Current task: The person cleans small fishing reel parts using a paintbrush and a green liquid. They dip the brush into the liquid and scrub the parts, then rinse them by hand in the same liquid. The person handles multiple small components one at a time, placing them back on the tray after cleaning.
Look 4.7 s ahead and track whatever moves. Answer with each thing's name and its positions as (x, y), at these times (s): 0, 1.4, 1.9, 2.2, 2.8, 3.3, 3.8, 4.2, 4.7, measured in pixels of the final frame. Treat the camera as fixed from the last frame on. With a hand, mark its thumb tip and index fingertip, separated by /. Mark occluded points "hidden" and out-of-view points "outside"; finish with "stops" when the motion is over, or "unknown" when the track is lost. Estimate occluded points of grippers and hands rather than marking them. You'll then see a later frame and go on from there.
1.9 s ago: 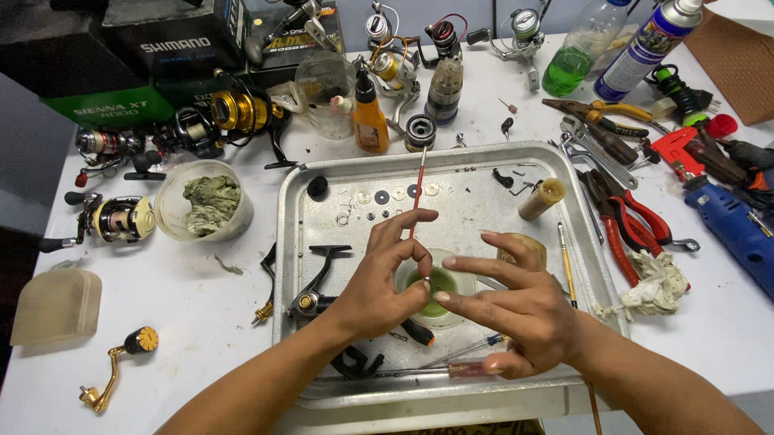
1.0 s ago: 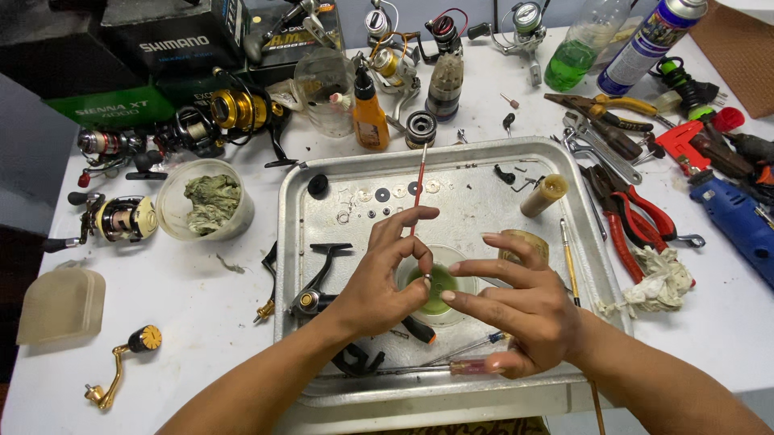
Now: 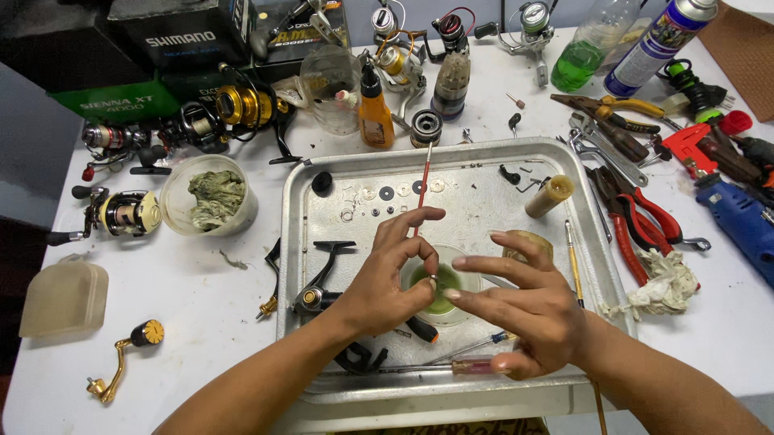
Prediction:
small metal ball bearing: (433, 278) (433, 278) (434, 277) (433, 268) (438, 254) hidden hidden hidden hidden
left hand: (428, 288)/(431, 277) (428, 289)/(431, 278) (432, 289)/(431, 278) (430, 278)/(431, 269) (431, 256)/(433, 251) (401, 223)/(391, 223) (431, 244)/(432, 225) (432, 246)/(432, 219) (423, 231)/(412, 203)
right hand: (499, 367)/(450, 296) (496, 365)/(448, 295) (492, 367)/(444, 295) (474, 291)/(467, 262) (445, 260)/(443, 254) (418, 118)/(423, 112) (428, 118)/(430, 116) (422, 113)/(427, 113) (423, 109)/(426, 109)

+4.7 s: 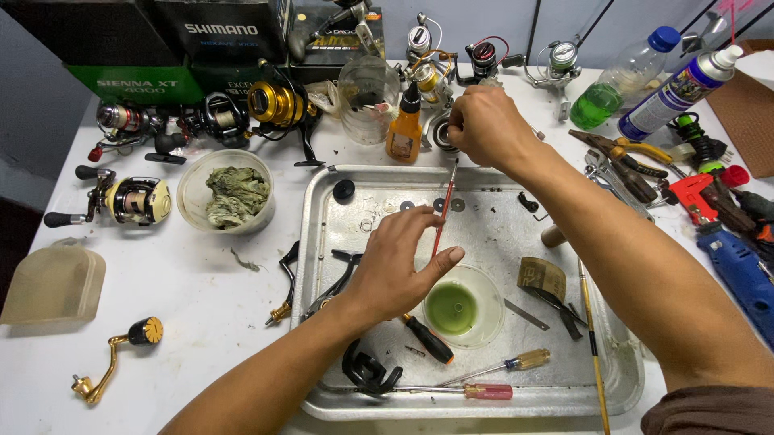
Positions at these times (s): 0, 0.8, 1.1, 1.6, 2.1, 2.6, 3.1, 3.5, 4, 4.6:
black and gold reel spool: (444, 133) (440, 227) (440, 229) (445, 233) (444, 228) (452, 216) (444, 218) (458, 232) (470, 260) (478, 238)
left hand: (460, 250)/(444, 220) (459, 264)/(434, 189) (459, 266)/(433, 192) (464, 270)/(443, 198) (454, 260)/(435, 191) (427, 241)/(431, 177) (397, 211)/(429, 190) (435, 249)/(447, 206) (439, 273)/(460, 230) (429, 267)/(452, 196)
right hand: (455, 127)/(457, 128) (457, 244)/(459, 231) (458, 244)/(456, 232) (470, 232)/(473, 228) (477, 245)/(475, 197) (461, 249)/(465, 198) (451, 244)/(456, 225) (468, 263)/(472, 246) (481, 288)/(481, 265) (483, 257)/(490, 218)

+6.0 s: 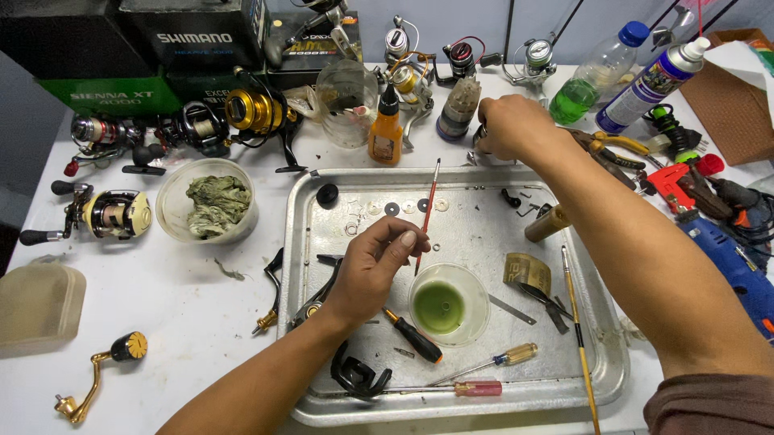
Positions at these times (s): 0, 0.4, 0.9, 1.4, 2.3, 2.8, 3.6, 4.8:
thin red paintbrush: (428, 209) (428, 209) (428, 209) (428, 209) (412, 205) stops
left hand: (412, 234)/(425, 237) (421, 241)/(422, 249) (439, 273)/(442, 253) (400, 243)/(410, 223) (396, 238)/(401, 222) (393, 223)/(393, 221) (358, 206)/(355, 218) (393, 243)/(380, 254)
right hand: (482, 145)/(487, 122) (485, 136)/(499, 100) (474, 240)/(468, 232) (451, 237)/(440, 230) (407, 204)/(411, 209) (458, 225)/(453, 219) (433, 235)/(429, 225) (502, 186)/(499, 176)

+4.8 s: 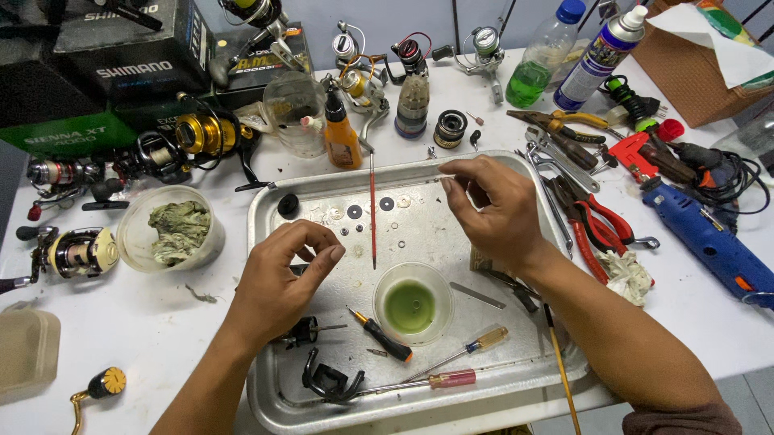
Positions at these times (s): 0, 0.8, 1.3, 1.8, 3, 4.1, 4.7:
small metal ball bearing: (417, 307) hidden hidden (401, 298) (404, 285) (404, 287) (394, 289)
left hand: (342, 247)/(332, 259) (381, 324)/(383, 293) (381, 326)/(380, 299) (411, 305)/(395, 290) (404, 299)/(399, 285) (396, 299)/(401, 281) (396, 293)/(394, 280)
right hand: (443, 178)/(438, 168) (423, 301)/(416, 283) (412, 300)/(402, 291) (410, 302)/(412, 298) (408, 303)/(415, 297) (411, 292)/(410, 297) (421, 284)/(425, 277)

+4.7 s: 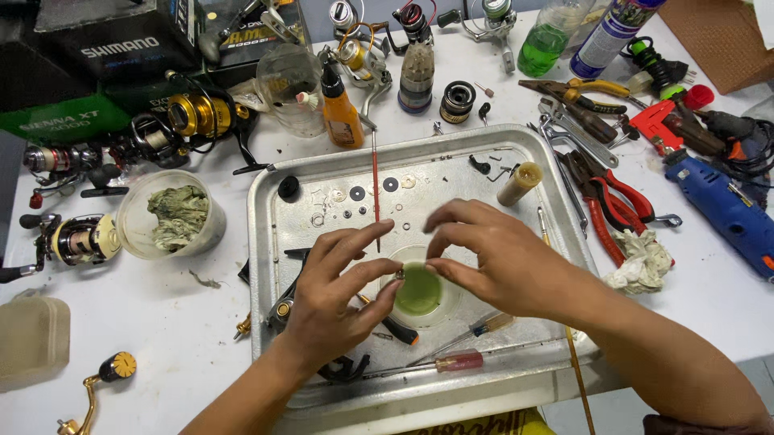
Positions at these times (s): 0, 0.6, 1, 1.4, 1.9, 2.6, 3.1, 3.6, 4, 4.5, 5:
small metal ball bearing: (399, 274) (411, 287) (389, 263) (395, 271) (397, 274) (389, 282) stops
small clear plastic cup: (422, 285) (445, 308) (420, 283) stops
flat grey metal blade: hidden hidden hidden (470, 270) (471, 277) (407, 277) (406, 278) stops
left hand: (400, 278)/(398, 265) (411, 291)/(414, 281) (391, 271)/(389, 260) (397, 277)/(397, 268) (394, 278)/(396, 272) (392, 291)/(397, 277) stops
right hand: (427, 268)/(432, 260) (466, 280)/(470, 280) (446, 255)/(455, 259) (485, 280)/(485, 281) (487, 284)/(491, 275) (424, 292)/(420, 281) (428, 291)/(412, 272) (425, 297)/(410, 284) stops

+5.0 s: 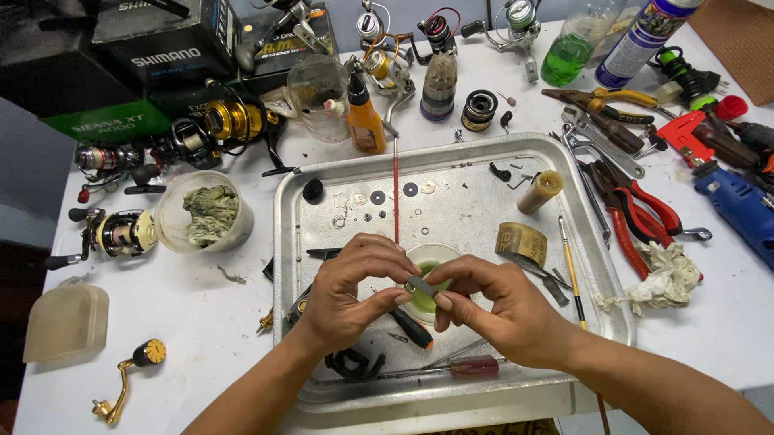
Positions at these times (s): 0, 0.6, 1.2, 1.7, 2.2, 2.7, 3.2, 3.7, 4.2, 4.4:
small metal ball bearing: (410, 288) (409, 286) (410, 283) (409, 277) (401, 276) (400, 276) (408, 284) stops
left hand: (411, 295)/(411, 282) (408, 290)/(411, 279) (410, 288)/(413, 274) (408, 285)/(413, 275) (400, 283)/(408, 272) (397, 281)/(409, 272) (404, 289)/(414, 275) stops
right hand: (440, 301)/(427, 288) (436, 308)/(423, 292) (446, 313)/(427, 283) (451, 307)/(427, 274) (445, 300)/(428, 275) (449, 306)/(429, 276) (446, 311)/(425, 274) (443, 314)/(422, 274) stops

